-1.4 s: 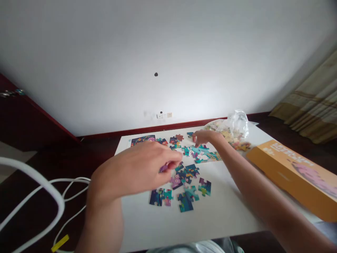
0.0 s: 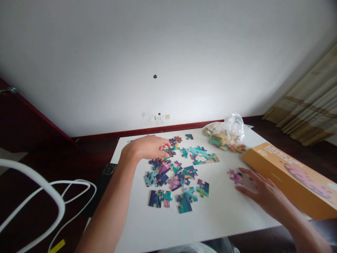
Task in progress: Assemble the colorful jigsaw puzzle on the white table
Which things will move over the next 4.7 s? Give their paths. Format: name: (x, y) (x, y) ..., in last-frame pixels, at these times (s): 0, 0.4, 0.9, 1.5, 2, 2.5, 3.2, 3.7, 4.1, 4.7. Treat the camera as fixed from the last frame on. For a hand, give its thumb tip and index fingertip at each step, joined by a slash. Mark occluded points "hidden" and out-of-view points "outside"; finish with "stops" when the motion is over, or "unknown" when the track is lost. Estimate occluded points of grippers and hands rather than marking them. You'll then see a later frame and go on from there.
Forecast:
pink puzzle piece: (235, 176) (228, 177) (201, 143) (200, 143) (200, 140) (199, 140) (193, 141) (193, 142) (192, 145) (192, 145)
dark purple puzzle piece: (166, 148) (172, 153) hidden hidden hidden hidden hidden hidden hidden hidden
left hand: (167, 155)/(170, 149) (171, 161)/(175, 154) (192, 163)/(193, 158) (202, 172)/(202, 160) (202, 177)/(201, 161) (202, 176)/(202, 160) (203, 176)/(201, 161) (203, 176)/(201, 161) (201, 178)/(200, 163) (182, 155)/(182, 144)
right hand: (236, 184)/(235, 170) (226, 174)/(223, 166) (205, 139)/(199, 138) (201, 141)/(198, 137) (199, 140)/(196, 139) (196, 143)/(196, 133) (193, 144)/(190, 137) (194, 144)/(190, 137) (195, 146)/(193, 137) (195, 145)/(193, 141)

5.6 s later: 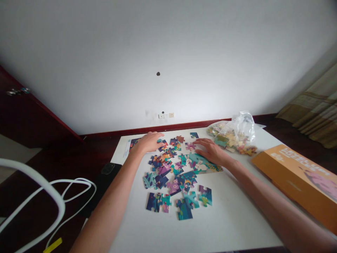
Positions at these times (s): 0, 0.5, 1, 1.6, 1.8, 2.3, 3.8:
left hand: (163, 143)/(164, 136) (171, 153)/(171, 147) (172, 150)/(172, 146) (176, 149)/(175, 152) (179, 153)/(176, 158) (168, 148)/(166, 153) (171, 150)/(170, 156)
right hand: (196, 150)/(193, 143) (196, 150)/(193, 143) (196, 150)/(193, 143) (197, 151)/(194, 142) (198, 157)/(194, 143) (198, 153)/(194, 142) (197, 147)/(196, 143)

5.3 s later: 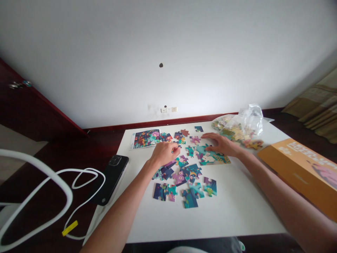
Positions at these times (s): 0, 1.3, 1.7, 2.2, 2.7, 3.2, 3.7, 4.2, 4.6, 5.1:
dark blue puzzle piece: (160, 192) (160, 192) (160, 192) (155, 190) (151, 193) stops
purple and teal puzzle piece: hidden hidden hidden (182, 161) (182, 161) (182, 161) (184, 156) (197, 142) (196, 151) (198, 156)
left hand: (178, 147)/(175, 154) (166, 144)/(164, 149) (164, 142)/(161, 150) (164, 142)/(160, 150) (162, 141)/(158, 149) (169, 148)/(168, 146) (173, 152)/(174, 149) (192, 168)/(193, 166) (196, 177)/(198, 181) (191, 169)/(195, 166)
right hand: (205, 148)/(201, 138) (208, 137)/(204, 136) (185, 145)/(180, 144) (159, 219)/(157, 204) (176, 168)/(169, 161) (188, 149)/(183, 145) (187, 163)/(181, 157) (196, 149)/(193, 147) (196, 158)/(194, 156) (196, 154)/(195, 150)

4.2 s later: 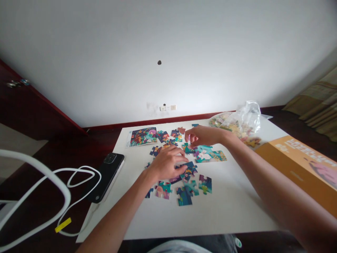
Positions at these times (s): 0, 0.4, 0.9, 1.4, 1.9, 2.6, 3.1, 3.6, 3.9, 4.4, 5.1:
purple and teal puzzle piece: (192, 140) (191, 149) (193, 153) (195, 153) (195, 154) stops
left hand: (187, 166)/(188, 164) (191, 175)/(193, 178) (187, 167)/(191, 164) (189, 168)/(193, 163) (188, 165)/(194, 161) (189, 165)/(195, 162) (181, 155)/(187, 154) (179, 157)/(185, 159) (180, 158)/(187, 160) (182, 161)/(190, 161) (164, 143)/(171, 143)
right hand: (192, 147)/(188, 145) (192, 156)/(190, 154) (192, 151)/(191, 147) (198, 150)/(195, 143) (199, 150)/(196, 144) (199, 150)/(197, 143) (198, 150)/(197, 144) (204, 142)/(204, 136) (204, 148)/(204, 142) stops

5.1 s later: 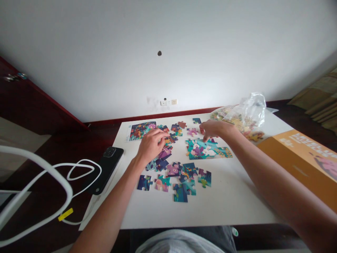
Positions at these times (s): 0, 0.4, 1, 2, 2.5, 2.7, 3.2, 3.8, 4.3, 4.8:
orange and teal puzzle piece: (177, 132) (177, 132) (177, 132) (177, 134) (181, 137) (185, 145) (186, 152) (185, 153) stops
left hand: (164, 137)/(171, 137) (159, 136)/(165, 136) (161, 138)/(164, 138) (174, 150)/(177, 141) (170, 147)/(172, 139) (170, 147)/(171, 140) (182, 157)/(187, 154) (185, 164)/(189, 161) (185, 163)/(189, 161) (156, 134)/(160, 131)
right hand: (205, 143)/(203, 136) (205, 141)/(203, 135) (197, 142)/(196, 135) (181, 137)/(179, 136) (185, 140)/(180, 132) (190, 149)/(185, 141) (196, 145)/(193, 140) (198, 148)/(193, 142) stops

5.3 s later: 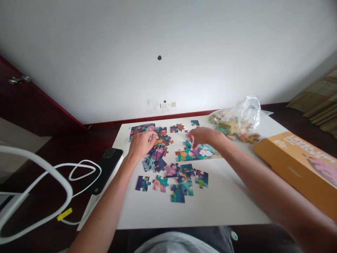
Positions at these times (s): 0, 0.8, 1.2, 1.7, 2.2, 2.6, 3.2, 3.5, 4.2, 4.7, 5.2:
left hand: (155, 136)/(157, 136) (156, 144)/(156, 136) (158, 146)/(159, 139) (143, 137)/(147, 135) (143, 144)/(148, 140) (143, 141)/(150, 138) (145, 148)/(151, 145) (145, 148)/(151, 146) (146, 146)/(151, 145) (164, 155)/(167, 158) (155, 146)/(158, 148)
right hand: (195, 149)/(192, 142) (195, 148)/(192, 144) (196, 147)/(192, 145) (183, 158)/(180, 153) (173, 177)/(168, 164) (172, 174)/(169, 165) (173, 170)/(169, 163) (165, 182)/(168, 174) (164, 175)/(157, 175) (191, 148)/(188, 139) (188, 155)/(193, 147)

